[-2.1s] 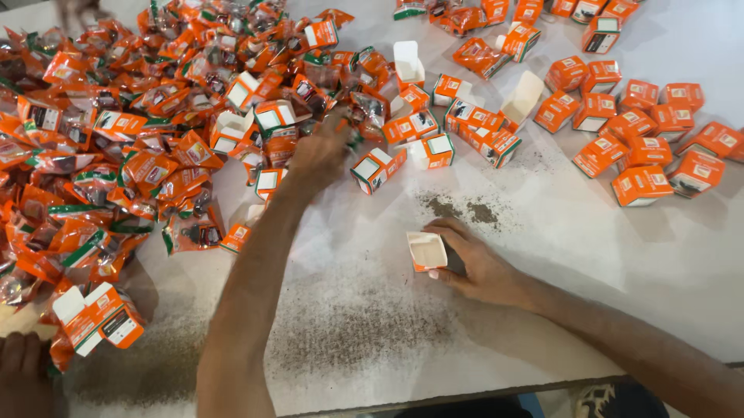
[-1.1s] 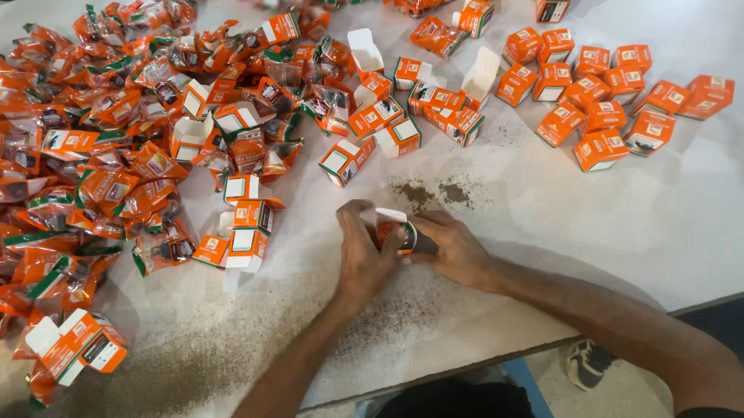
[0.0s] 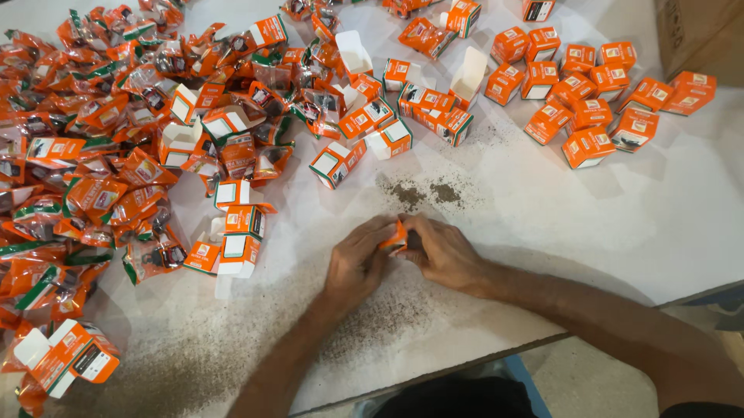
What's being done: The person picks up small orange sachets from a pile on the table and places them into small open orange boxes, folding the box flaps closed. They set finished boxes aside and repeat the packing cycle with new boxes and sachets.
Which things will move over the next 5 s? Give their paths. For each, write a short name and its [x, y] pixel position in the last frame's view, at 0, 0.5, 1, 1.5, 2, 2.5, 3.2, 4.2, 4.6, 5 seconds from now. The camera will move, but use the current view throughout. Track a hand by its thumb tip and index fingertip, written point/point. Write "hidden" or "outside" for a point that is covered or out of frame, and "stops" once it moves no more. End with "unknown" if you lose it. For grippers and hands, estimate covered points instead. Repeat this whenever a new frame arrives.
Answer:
small orange box: [395, 237] [404, 234] [497, 130] [536, 98] stops
small orange box: [337, 161] [337, 161] [341, 157] [384, 223] [387, 226] [384, 224] [382, 225] [389, 226] [509, 119] [510, 116]
small orange box: [391, 139] [391, 139] [391, 139] [391, 139] [391, 139] [391, 139] [391, 139] [391, 139] [391, 139] [424, 187]
orange and green sachet: [271, 163] [271, 163] [271, 163] [265, 147] [339, 220] [390, 229] [381, 228] hidden hidden hidden
left hand: [389, 253]/[392, 227] [395, 261]/[392, 244] [341, 180]/[315, 153] [287, 159]/[267, 135] [343, 229]/[331, 220] [390, 237]/[385, 215] [369, 232]/[378, 215] [391, 258]/[386, 236] [377, 198]/[368, 172] [402, 188]/[413, 164]
right hand: [401, 253]/[407, 224] [401, 255]/[399, 231] [419, 217]/[424, 184] [389, 249]/[388, 205] [396, 249]/[394, 210] [393, 253]/[391, 212] [399, 248]/[386, 219] [397, 248]/[386, 232] [445, 185]/[457, 144] [430, 201]/[425, 156]

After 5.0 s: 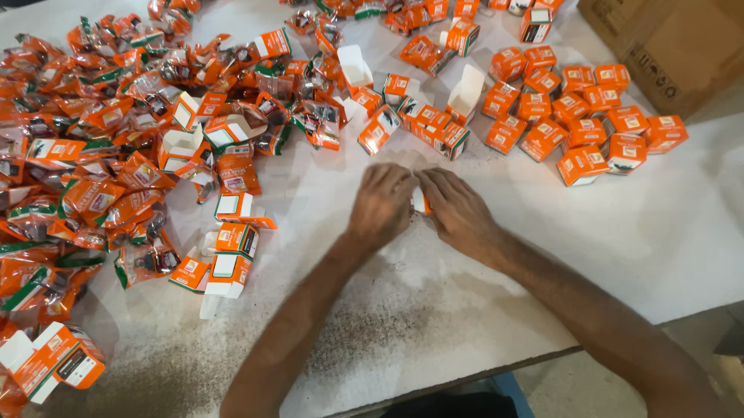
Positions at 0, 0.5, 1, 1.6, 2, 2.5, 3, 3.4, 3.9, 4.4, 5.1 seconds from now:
small orange box: [421, 200] [401, 217] [390, 219] [383, 225] [379, 225] [387, 231] [387, 234] [468, 164] [502, 153] stops
small orange box: [379, 129] [379, 129] [379, 129] [379, 129] [379, 129] [379, 129] [379, 129] [379, 129] [408, 190] [400, 212] [390, 219]
orange and green sachet: [320, 123] [337, 154] [397, 230] [384, 228] [378, 227] hidden hidden hidden hidden hidden hidden
orange and green sachet: hidden [322, 118] [322, 118] [322, 118] [322, 118] [322, 118] [322, 118] [322, 118] [322, 118] [342, 177] [392, 223]
left hand: [399, 200]/[410, 177] [346, 152]/[331, 126] [390, 244]/[390, 230] [384, 227]/[358, 203] [373, 237]/[378, 220] [381, 239]/[382, 218] [382, 257]/[385, 239] [365, 202]/[355, 177] [362, 152]/[367, 127] [335, 184]/[339, 170] [395, 231]/[392, 218]
right hand: [427, 214]/[422, 169] [408, 239]/[404, 204] [396, 256]/[393, 224] [394, 254]/[391, 210] [396, 251]/[387, 222] [393, 249]/[396, 216] [396, 251]/[388, 226] [449, 204]/[444, 169] [412, 221]/[418, 176] [404, 242]/[404, 205] [394, 254]/[390, 211]

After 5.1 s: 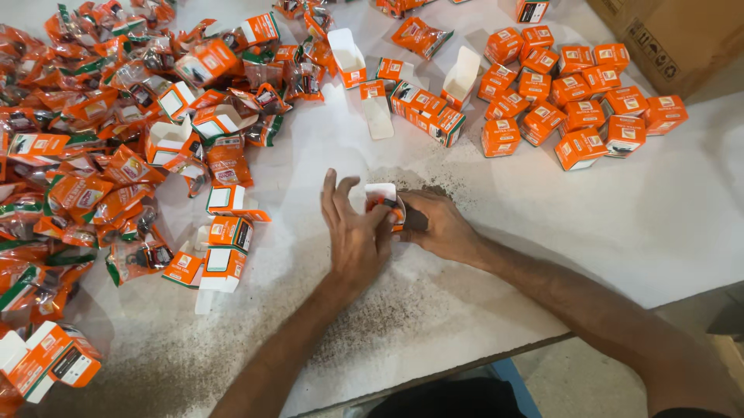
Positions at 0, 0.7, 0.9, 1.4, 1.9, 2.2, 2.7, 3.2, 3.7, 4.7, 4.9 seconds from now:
small orange box: [385, 208] [383, 209] [391, 212] [388, 218] [390, 217] [469, 161] [494, 81] stops
small orange box: [460, 78] [460, 78] [460, 78] [460, 78] [460, 78] [460, 78] [469, 63] [433, 156] [401, 184] [385, 198] [382, 205]
small orange box: [443, 124] [443, 124] [443, 124] [443, 124] [443, 124] [443, 124] [438, 126] [432, 127] [459, 154] stops
small orange box: [418, 99] [418, 99] [418, 99] [418, 99] [418, 99] [418, 99] [411, 97] [449, 101] stops
orange and green sachet: hidden hidden hidden hidden hidden hidden hidden hidden [350, 139] [389, 206] [382, 208]
left hand: [391, 220]/[388, 207] [363, 201]/[377, 203] [378, 206]/[381, 200] [387, 236]/[386, 215] [398, 249]/[389, 233] [374, 222]/[371, 205] [475, 102]/[466, 83] [344, 81]/[335, 42] [357, 142]/[354, 123] [387, 215]/[379, 193] [380, 214]/[342, 180]
right hand: [391, 243]/[386, 199] [394, 238]/[387, 206] [397, 236]/[392, 209] [400, 235]/[410, 199] [401, 236]/[393, 216] [470, 178]/[469, 146] [502, 132]/[522, 79] [433, 181]/[449, 140] [411, 205]/[415, 166] [408, 230]/[398, 189] [399, 233]/[395, 193]

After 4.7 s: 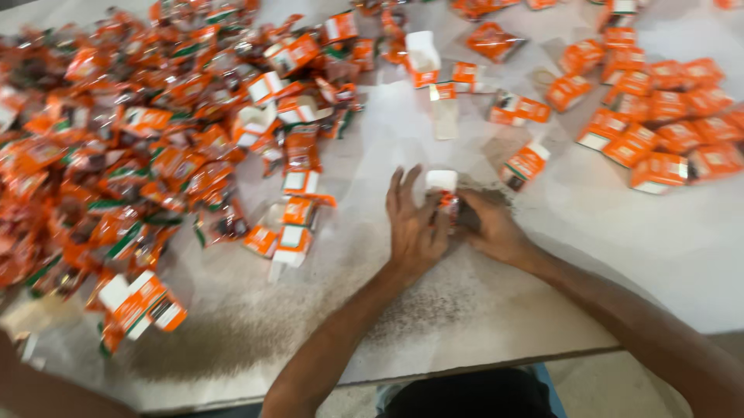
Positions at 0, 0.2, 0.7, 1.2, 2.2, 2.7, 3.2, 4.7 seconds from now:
small orange box: [443, 197] [439, 204] [436, 206] [432, 212] [451, 214] [506, 232] [612, 162] [612, 162]
small orange box: [525, 164] [525, 164] [525, 164] [525, 164] [525, 164] [525, 164] [511, 173] [439, 211]
orange and green sachet: [446, 206] [438, 206] [433, 212] hidden hidden hidden hidden hidden
left hand: [444, 214]/[438, 192] [435, 212]/[402, 176] [432, 210]/[432, 197] [426, 213]/[426, 208] [441, 230]/[437, 228] [455, 202]/[457, 177] [487, 186]/[490, 175] [441, 242]/[438, 223]
right hand: [459, 231]/[455, 190] [451, 232]/[451, 193] [442, 231]/[441, 202] [441, 235]/[439, 211] [451, 232]/[458, 200] [515, 257]/[504, 222] [518, 203]/[522, 170] [474, 236]/[449, 214]

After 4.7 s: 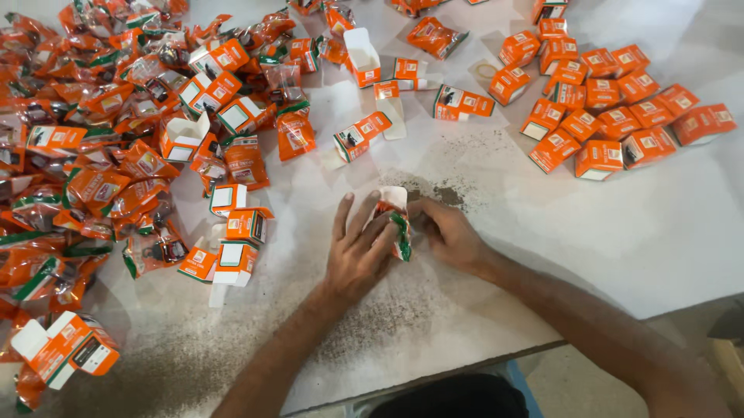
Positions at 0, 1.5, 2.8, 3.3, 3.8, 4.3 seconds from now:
small orange box: [393, 212] [391, 221] [510, 104] stops
small orange box: [362, 136] [362, 136] [388, 154] [419, 210] [417, 217] [379, 222]
left hand: [397, 244]/[391, 225] [387, 217]/[386, 199] [363, 167]/[368, 145] [416, 231]/[411, 210] [412, 228]/[410, 211] [377, 194]/[389, 195]
right hand: [432, 234]/[406, 213] [404, 246]/[396, 224] [409, 211]/[417, 159] [414, 232]/[424, 164] [405, 234]/[423, 172] [402, 254]/[389, 199]

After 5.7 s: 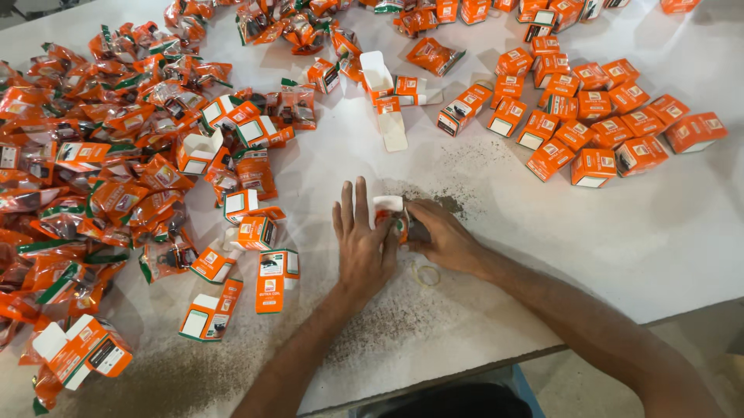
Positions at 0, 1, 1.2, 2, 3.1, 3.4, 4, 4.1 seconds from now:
small orange box: [391, 218] [393, 216] [400, 223] [403, 222] [487, 135] stops
small orange box: [277, 280] [277, 280] [277, 280] [277, 280] [387, 226] [398, 230] [385, 210] [384, 211]
orange and green sachet: [256, 173] [256, 173] [256, 173] [256, 173] [265, 166] [385, 238] [387, 223] [385, 223]
left hand: [391, 233]/[394, 220] [389, 214]/[386, 215] [387, 222]/[389, 204] [387, 259]/[400, 236] [279, 165]/[268, 149] [379, 244]/[374, 233] [384, 227]/[383, 216] [383, 223]/[381, 214]
right hand: [405, 249]/[400, 206] [404, 242]/[399, 214] [407, 243]/[405, 218] [413, 241]/[404, 227] [391, 245]/[393, 209] [396, 253]/[385, 221] [394, 251]/[390, 208] [393, 249]/[391, 204]

